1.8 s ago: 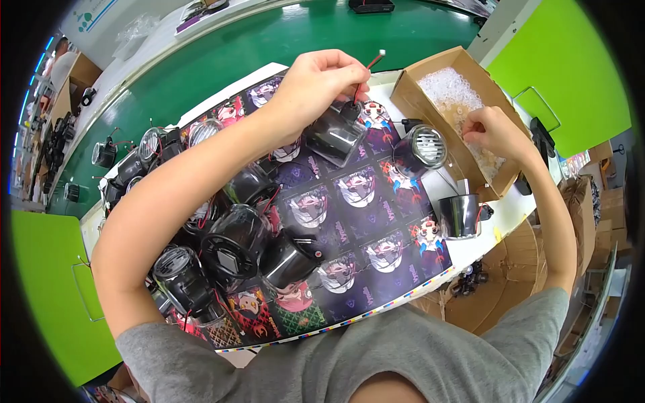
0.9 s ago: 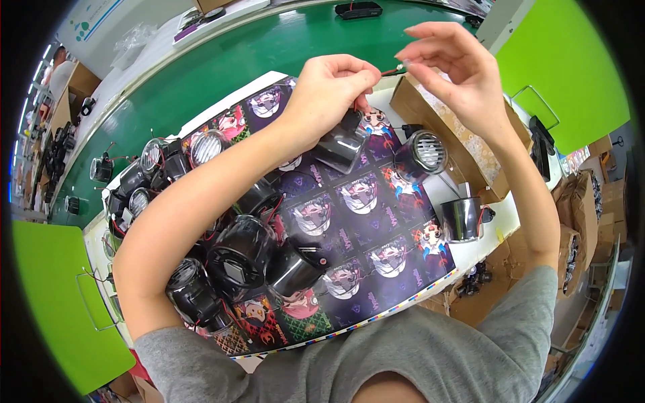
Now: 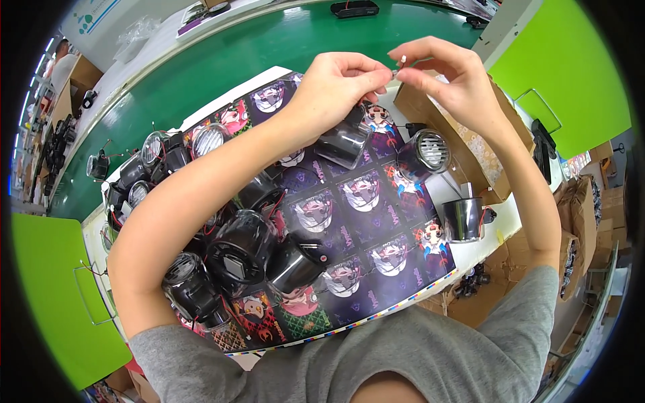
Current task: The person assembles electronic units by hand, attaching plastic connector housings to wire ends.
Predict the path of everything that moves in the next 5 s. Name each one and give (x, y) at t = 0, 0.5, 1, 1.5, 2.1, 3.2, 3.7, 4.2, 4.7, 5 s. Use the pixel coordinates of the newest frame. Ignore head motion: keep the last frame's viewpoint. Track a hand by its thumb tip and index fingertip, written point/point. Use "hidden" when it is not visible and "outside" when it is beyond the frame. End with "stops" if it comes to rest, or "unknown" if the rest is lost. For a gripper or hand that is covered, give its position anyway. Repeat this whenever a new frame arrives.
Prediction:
black cylindrical unit with red wires: (343, 140) (357, 128) (356, 134) (348, 134) (347, 139) (358, 144) (354, 147) (347, 144) (348, 142) (354, 143)
left hand: (389, 71)/(390, 76) (372, 100)/(376, 99) (371, 108)/(382, 97) (354, 86)/(370, 93) (370, 95)/(373, 105) (373, 97)/(369, 98) (372, 102)/(372, 93) stops
right hand: (405, 73)/(400, 55) (392, 52)/(393, 52) (382, 90)/(381, 76) (375, 103)/(382, 98) (379, 106)/(386, 100) (379, 101)/(392, 101) (385, 107)/(394, 106) (386, 106)/(379, 99) (382, 103)/(378, 92) (383, 103)/(381, 94)

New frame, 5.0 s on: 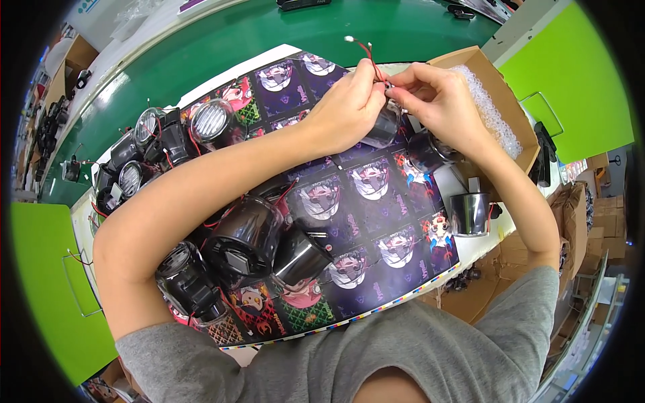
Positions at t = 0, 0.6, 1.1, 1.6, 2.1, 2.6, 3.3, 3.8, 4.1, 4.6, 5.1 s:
black cylindrical unit with red wires: (383, 126) (387, 131) (378, 129) (336, 93) (208, 89) (123, 103) stops
black cylindrical unit with red wires: (217, 124) (217, 124) (217, 124) (217, 124) (217, 124) (225, 123) (291, 125) (292, 129) (288, 120) (307, 121) (321, 120)
left hand: (383, 84)/(380, 78) (385, 88)/(381, 82) (380, 83)/(377, 81) (346, 38)/(335, 52) (218, 69)/(202, 65) (273, 59)/(271, 70) (353, 65)/(343, 34) (353, 74)/(350, 29) (355, 64)/(358, 68) (329, 87)/(330, 79) (337, 91)/(342, 78)
right hand: (397, 89)/(395, 80) (398, 94)/(407, 92) (399, 103)/(394, 92) (428, 76)/(430, 60) (468, 129)/(471, 121) (475, 105)/(477, 104) (370, 61)/(368, 51) (367, 73)/(362, 65) (374, 66)/(377, 56) (383, 48)/(388, 41) (367, 90)/(351, 69)

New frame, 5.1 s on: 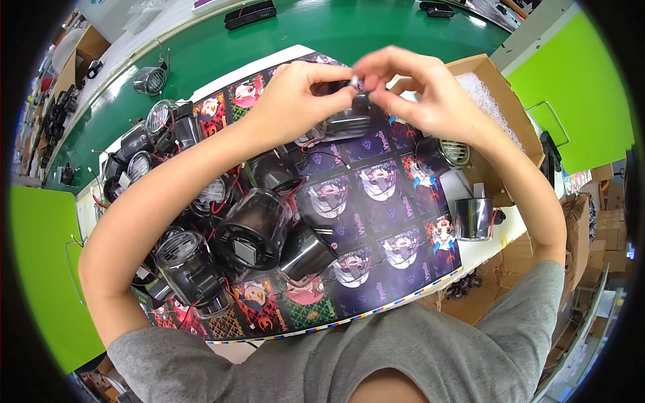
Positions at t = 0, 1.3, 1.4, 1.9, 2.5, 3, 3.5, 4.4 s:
black cylindrical unit with red wires: (341, 117) (355, 125) (354, 125) (353, 124) (354, 122) (350, 114) (353, 111) (353, 99)
left hand: (352, 93)/(356, 81) (360, 100)/(365, 87) (358, 98)/(363, 85) (358, 99)/(365, 85) (360, 97)/(370, 86) (355, 88)/(360, 79) (331, 107)/(322, 89) (351, 71)/(328, 63)
right hand: (381, 93)/(366, 72) (375, 101)/(384, 94) (370, 100)/(380, 92) (369, 104)/(379, 94) (370, 105)/(376, 95) (402, 87)/(402, 66) (467, 119)/(470, 116) (460, 60)/(444, 52)

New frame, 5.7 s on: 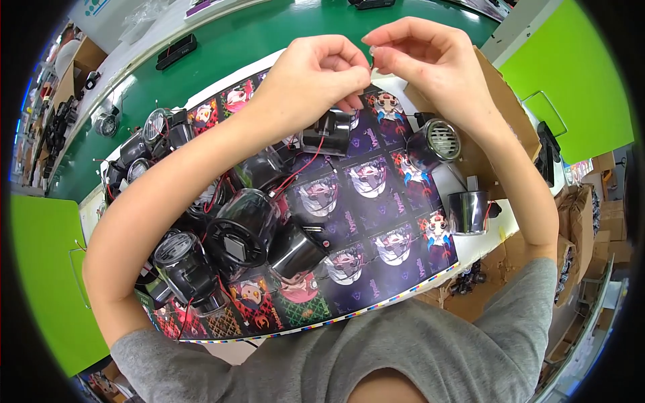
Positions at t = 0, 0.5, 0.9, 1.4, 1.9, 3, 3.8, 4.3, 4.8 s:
black cylindrical unit with red wires: (326, 130) (325, 126) (327, 122) (341, 115) (342, 113) (331, 107) (333, 110) stops
small clear plastic ring: (372, 49) (378, 73) hidden hidden hidden hidden hidden hidden hidden
left hand: (367, 74)/(367, 78) (368, 71)/(366, 74) (368, 46)/(373, 51) (343, 98)/(341, 87) (345, 109)/(342, 87) (342, 94)/(332, 87) (326, 88)/(318, 83) (325, 87)/(318, 86) (319, 83)/(314, 85)
right hand: (381, 55)/(371, 43) (386, 70)/(371, 44) (381, 45)/(382, 38) (390, 45)/(393, 41) (363, 83)/(353, 75) (346, 93)/(345, 85) (341, 91)/(339, 82) (334, 89)/(338, 85) (328, 91)/(339, 83)

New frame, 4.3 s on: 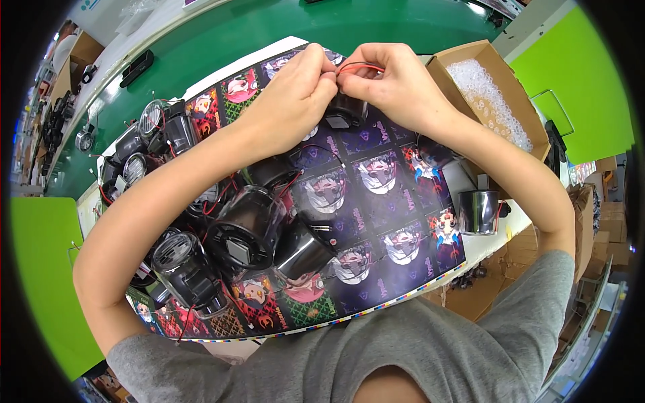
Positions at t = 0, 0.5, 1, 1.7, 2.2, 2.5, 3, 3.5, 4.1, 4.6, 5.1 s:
black cylindrical unit with red wires: (346, 106) (342, 107) (327, 103) (216, 74) (161, 68) stops
black cylindrical unit with red wires: (270, 169) (270, 169) (270, 169) (270, 169) (273, 151) (308, 137) (345, 134) (344, 129) (339, 130) (342, 130) (376, 127)
small clear plastic ring: hidden hidden hidden hidden hidden (425, 73) (404, 65) (400, 62) (395, 72) (388, 70) (383, 69)
left hand: (332, 77)/(324, 76) (326, 72)/(320, 73) (314, 57)/(311, 73) (236, 66)/(226, 61) (339, 107)/(333, 109) (378, 87)/(381, 94) (381, 74)/(367, 50) (380, 70)/(370, 44) (381, 69)/(376, 47) (375, 93)/(378, 91) (382, 75)/(397, 67)
right hand: (342, 79)/(345, 74) (335, 80)/(346, 72) (349, 83)/(331, 59) (482, 112)/(484, 107) (484, 93)/(486, 95) (439, 78)/(436, 63) (414, 75)/(404, 28) (414, 72)/(409, 21) (406, 73)/(395, 55) (410, 45)/(408, 34) (399, 27)/(389, 23)

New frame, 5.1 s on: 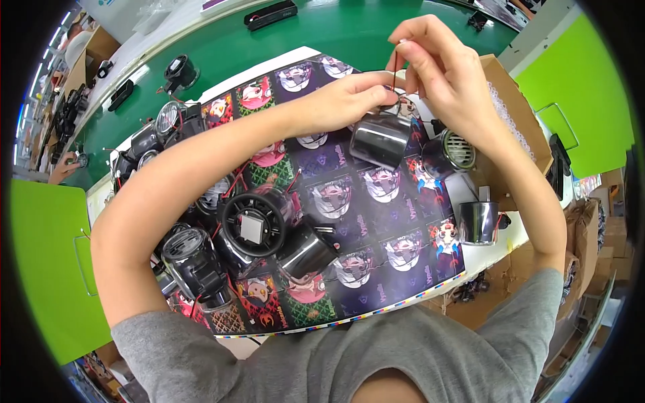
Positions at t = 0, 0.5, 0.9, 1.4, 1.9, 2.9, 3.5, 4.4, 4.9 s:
black cylindrical unit with red wires: (381, 139) (373, 128) (371, 118) (371, 123) (370, 124) (360, 123) (370, 128) (369, 121) (365, 122)
left hand: (391, 89)/(405, 81) (381, 73)/(403, 88) (380, 70)/(394, 77) (381, 92)/(385, 86) (376, 92)/(377, 82) (372, 97)/(380, 81) (373, 94)/(382, 76) (371, 77)/(373, 78) (366, 77)/(371, 76)
right hand: (406, 44)/(397, 40) (423, 30)/(409, 33) (396, 73)/(392, 71) (390, 92)/(388, 85) (384, 91)/(383, 84) (382, 100)/(393, 91) (379, 95)/(390, 84) (382, 87)/(386, 88) (376, 85)/(384, 83)

